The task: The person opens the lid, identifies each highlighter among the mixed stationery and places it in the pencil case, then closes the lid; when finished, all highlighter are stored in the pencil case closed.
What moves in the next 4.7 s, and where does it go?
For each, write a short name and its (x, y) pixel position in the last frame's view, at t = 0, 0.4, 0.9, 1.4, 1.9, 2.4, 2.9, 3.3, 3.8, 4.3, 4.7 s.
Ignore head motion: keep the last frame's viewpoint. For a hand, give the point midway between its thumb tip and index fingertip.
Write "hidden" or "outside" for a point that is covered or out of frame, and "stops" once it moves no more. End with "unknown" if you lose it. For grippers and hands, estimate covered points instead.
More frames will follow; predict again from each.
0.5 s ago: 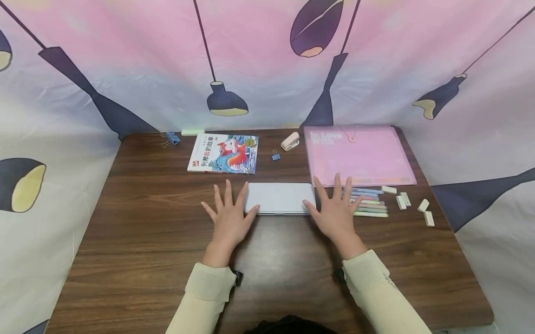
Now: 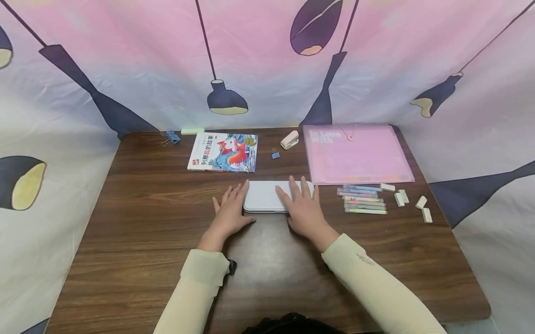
right hand: (277, 201) (267, 202) (266, 198) (264, 198) (266, 198) (273, 180) (297, 166) (290, 179) (285, 188) (285, 188) (295, 188)

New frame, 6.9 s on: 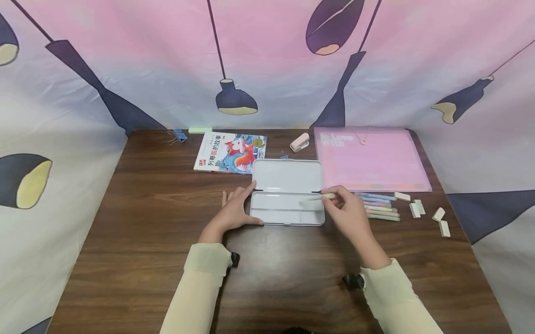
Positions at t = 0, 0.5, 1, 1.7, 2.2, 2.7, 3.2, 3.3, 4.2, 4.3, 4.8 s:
pale lime highlighter: (318, 198) (286, 195) (274, 200) stops
gray-green highlighter: (380, 218) (380, 218) (380, 218) (380, 218) (380, 218) (380, 218) (380, 218) (377, 217) (376, 224) (373, 224) (367, 215)
right hand: (316, 196) (290, 196) (281, 198) (284, 202) (296, 207) (340, 211) (379, 219) (383, 222) (385, 233) (383, 232) (368, 209)

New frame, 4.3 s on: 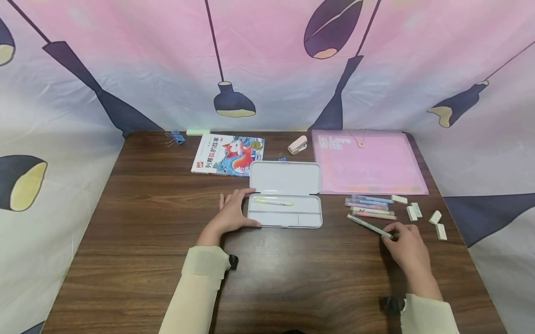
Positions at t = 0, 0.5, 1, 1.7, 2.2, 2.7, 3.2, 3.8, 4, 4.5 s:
gray-green highlighter: (370, 226) (364, 218) (329, 202) (278, 207) (274, 206) stops
right hand: (380, 235) (366, 212) (329, 202) (281, 208) (283, 209) (285, 210) (311, 210) (374, 215) (381, 217) (383, 228)

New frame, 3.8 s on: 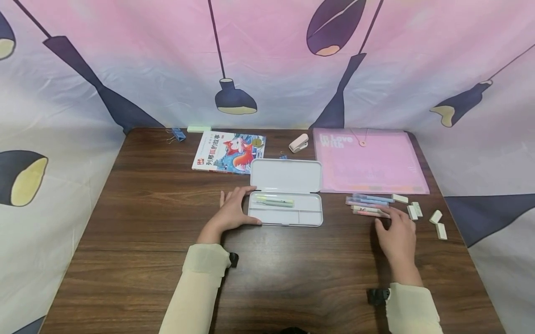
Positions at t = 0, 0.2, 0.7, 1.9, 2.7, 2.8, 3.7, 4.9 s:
peach highlighter: (374, 213) (374, 214) (373, 220) (363, 223) (313, 205) (304, 205) (274, 208) (272, 207)
right hand: (374, 214) (382, 216) (383, 227) (368, 216) (317, 204) (311, 206) (283, 210) (295, 210)

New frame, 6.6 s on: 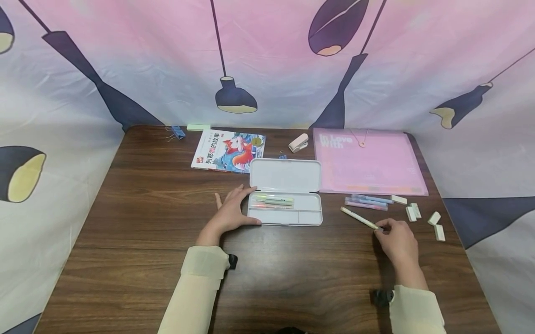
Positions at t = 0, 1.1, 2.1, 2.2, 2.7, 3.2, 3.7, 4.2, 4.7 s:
pale yellow highlighter: (361, 219) (344, 198) (301, 196) (300, 196) (298, 196) (293, 195) stops
right hand: (372, 229) (348, 199) (308, 199) (308, 199) (307, 197) (305, 197) (320, 202) (352, 207) (370, 216)

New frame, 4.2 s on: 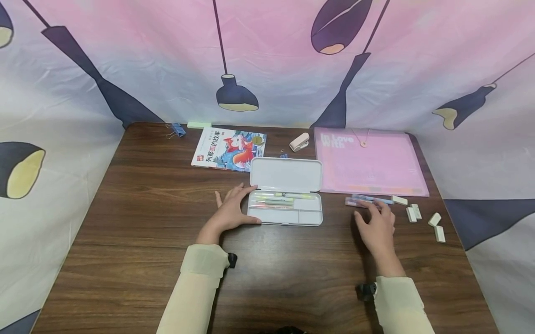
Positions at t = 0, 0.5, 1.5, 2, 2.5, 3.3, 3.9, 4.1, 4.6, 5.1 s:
pink-purple highlighter: (365, 205) (363, 211) (364, 212) (358, 220) (341, 212) (284, 202) (276, 204) (277, 203) stops
right hand: (353, 207) (371, 217) (368, 216) (357, 214) (339, 204) (287, 207) (278, 204) (281, 205) (284, 206) (303, 207)

